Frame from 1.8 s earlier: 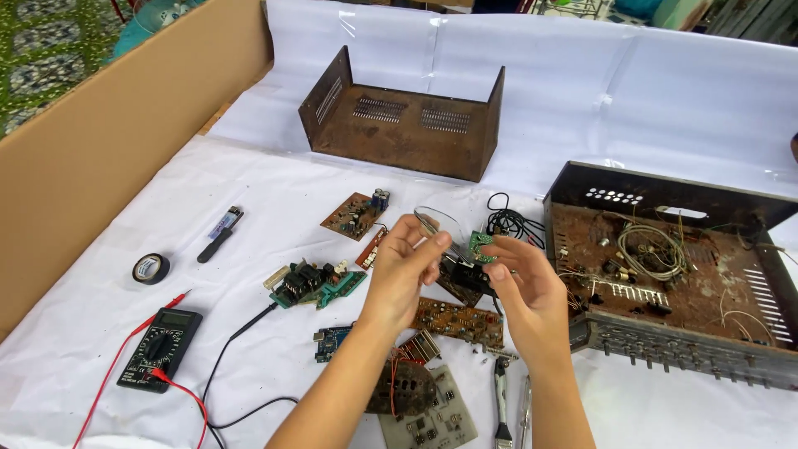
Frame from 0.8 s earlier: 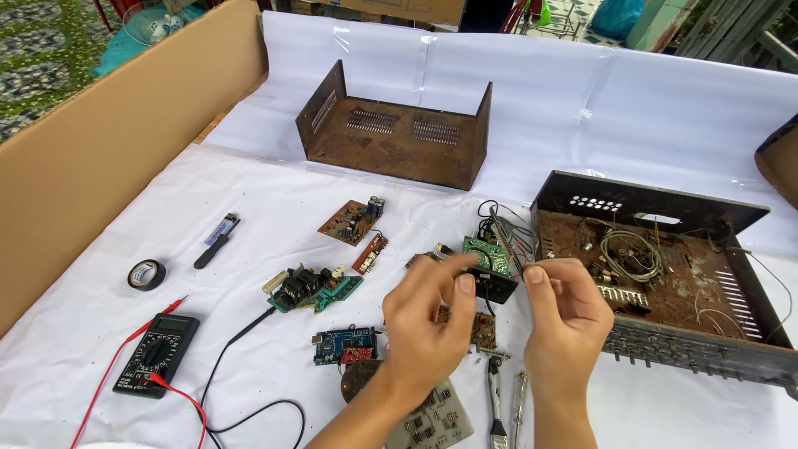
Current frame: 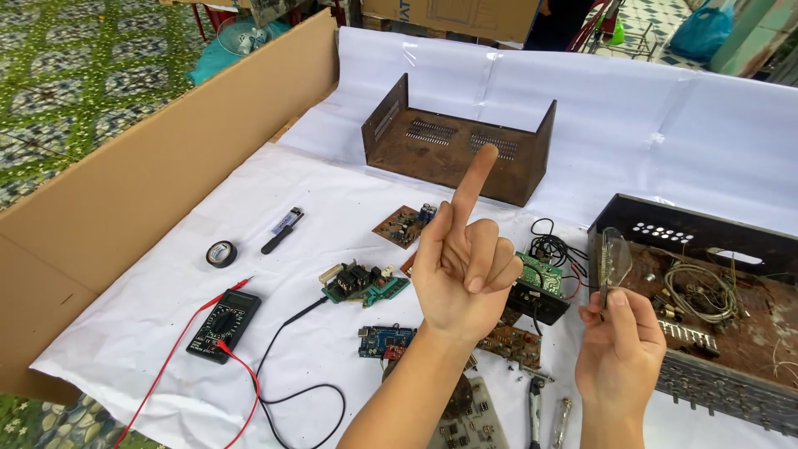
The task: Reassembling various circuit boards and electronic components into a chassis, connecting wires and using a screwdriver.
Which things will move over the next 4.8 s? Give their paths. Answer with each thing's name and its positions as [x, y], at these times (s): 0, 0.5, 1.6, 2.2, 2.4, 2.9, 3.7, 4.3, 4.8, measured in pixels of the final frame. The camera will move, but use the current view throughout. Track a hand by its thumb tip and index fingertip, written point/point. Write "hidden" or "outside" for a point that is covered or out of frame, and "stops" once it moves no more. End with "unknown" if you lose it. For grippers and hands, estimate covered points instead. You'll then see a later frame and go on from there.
small metal tool in clear plastic sleeve: [607, 268] [580, 280] [507, 268] [467, 270] [347, 195] [287, 187] [322, 214] [336, 239] [336, 239]
left hand: [449, 207]/[489, 154] [469, 260]/[462, 279] [502, 287]/[504, 274] [444, 268]/[444, 266] [349, 210]/[347, 206] [294, 202]/[292, 199] [319, 218]/[319, 223] [307, 227]/[304, 220] [267, 240]/[324, 237]
right hand: [617, 297]/[611, 296] [593, 311]/[586, 306] [530, 297]/[524, 301] [491, 310]/[506, 279] [515, 301]/[521, 269] [518, 341]/[483, 299] [570, 302]/[540, 291] [558, 297]/[530, 286] [555, 298]/[516, 293]

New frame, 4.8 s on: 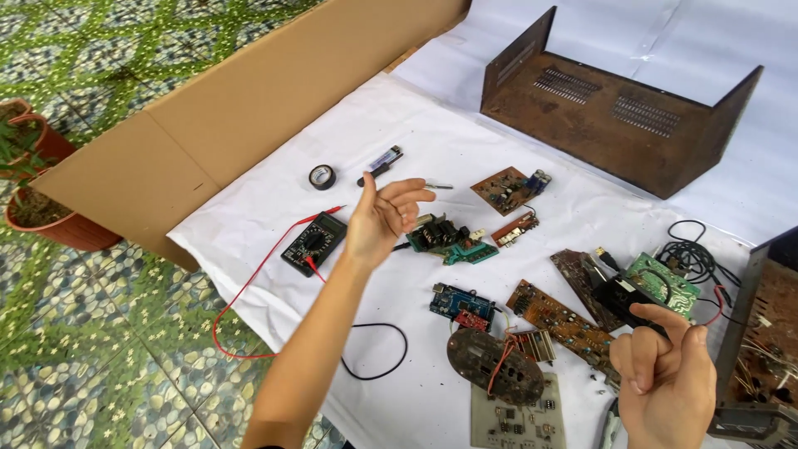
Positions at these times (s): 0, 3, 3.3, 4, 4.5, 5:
dark brown flat circuit board: [580, 284] [580, 284] [580, 284] [580, 284] [605, 294] [595, 290]
green circuit board with black panel and cables: [653, 292] [653, 292] [653, 292] [644, 277] [666, 293] [665, 292]
left hand: [366, 174]/[424, 184] [396, 382]/[407, 382] [383, 371]/[377, 400] [512, 286]/[520, 285] [596, 281]/[620, 273] [592, 292]/[605, 273]

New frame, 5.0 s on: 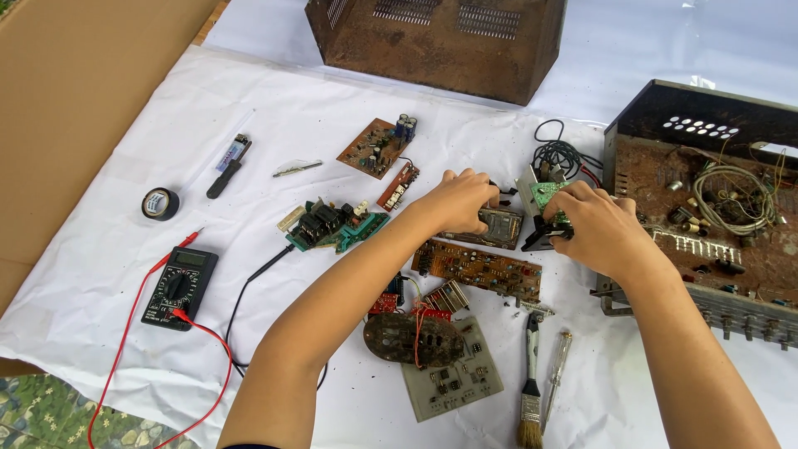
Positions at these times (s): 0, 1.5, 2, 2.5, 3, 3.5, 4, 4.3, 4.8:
dark brown flat circuit board: [489, 227] [265, 147] [294, 125] [300, 159] stops
green circuit board with black panel and cables: [546, 207] [563, 218] stops
left hand: [486, 232]/[493, 207] [268, 142]/[258, 123] [300, 128]/[279, 68] [178, 167]/[240, 128] outside [358, 354]/[355, 322] [364, 355]/[356, 314] [401, 355]/[356, 307] [403, 354]/[357, 308]
right hand: [553, 242]/[550, 219] [523, 343]/[552, 280] [668, 312]/[670, 285] [638, 393]/[631, 350] outside/[565, 375] [464, 353]/[464, 342] [464, 352]/[463, 352] [466, 356]/[466, 360] [465, 357]/[465, 362]

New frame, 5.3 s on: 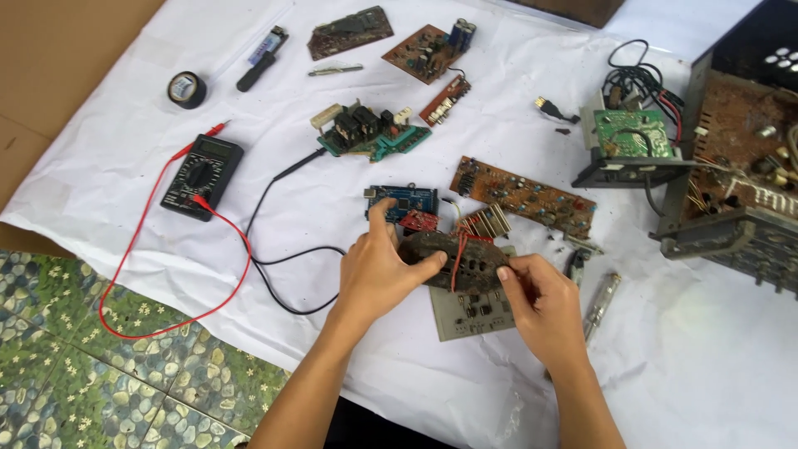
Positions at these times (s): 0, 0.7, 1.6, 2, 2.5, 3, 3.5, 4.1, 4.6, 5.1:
oval black plate with red board and wires: [455, 261] [455, 259] [445, 280] [448, 292] [445, 285] [453, 276] [452, 277] [445, 284] [466, 300] [473, 300]
left hand: [443, 261]/[392, 204] [399, 264]/[397, 246] [405, 337]/[393, 307] [413, 325]/[400, 294] [389, 293]/[380, 268] [465, 303]/[466, 303] [455, 310]/[458, 323] [440, 314]/[444, 338] [457, 299]/[456, 297] [471, 286]/[470, 285]
right hand: [507, 267]/[503, 275] [571, 262]/[576, 269] [539, 281]/[524, 275] [492, 295]/[489, 284] [483, 311]/[480, 295] [489, 288]/[488, 286] [490, 300]/[504, 318] [491, 300]/[508, 321] [485, 304]/[483, 278] [498, 292]/[491, 263]

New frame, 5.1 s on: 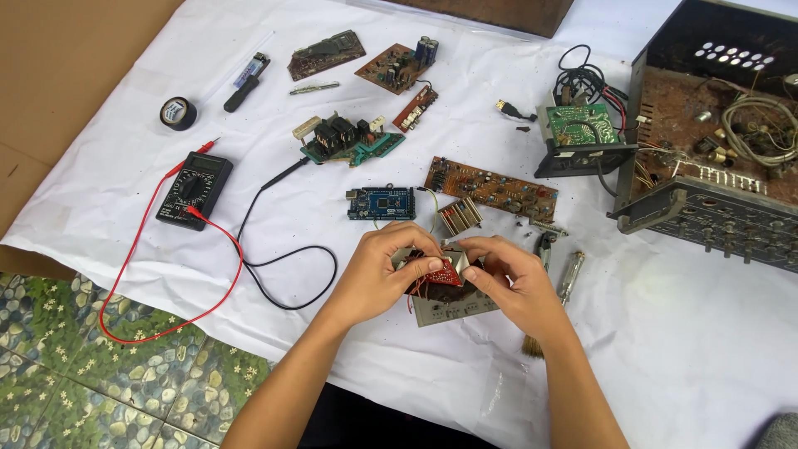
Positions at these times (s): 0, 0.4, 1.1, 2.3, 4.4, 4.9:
oval black plate with red board and wires: [443, 274] [445, 275] [416, 274] [410, 270] [440, 283] [440, 283]
left hand: [440, 263]/[439, 262] [445, 255]/[445, 254] [417, 283]/[411, 266] [401, 269]/[402, 260] outside/[305, 416] [362, 409]/[356, 374]
right hand: [467, 270]/[460, 245] [461, 275]/[458, 261] [425, 291]/[427, 288] [423, 282]/[424, 286] outside outside

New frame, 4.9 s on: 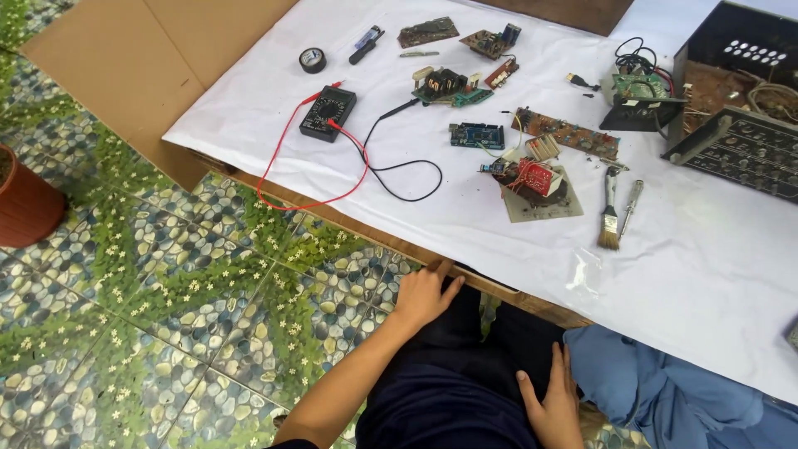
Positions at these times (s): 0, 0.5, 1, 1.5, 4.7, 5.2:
left hand: [463, 278]/[453, 258] [471, 281]/[445, 272] [418, 302]/[416, 295] [467, 325]/[424, 291] unknown
right hand: [521, 371]/[557, 343] [521, 361]/[553, 334] [534, 367]/[561, 339] [563, 382]/[568, 352] [636, 152]/[641, 143] [641, 155]/[644, 145]

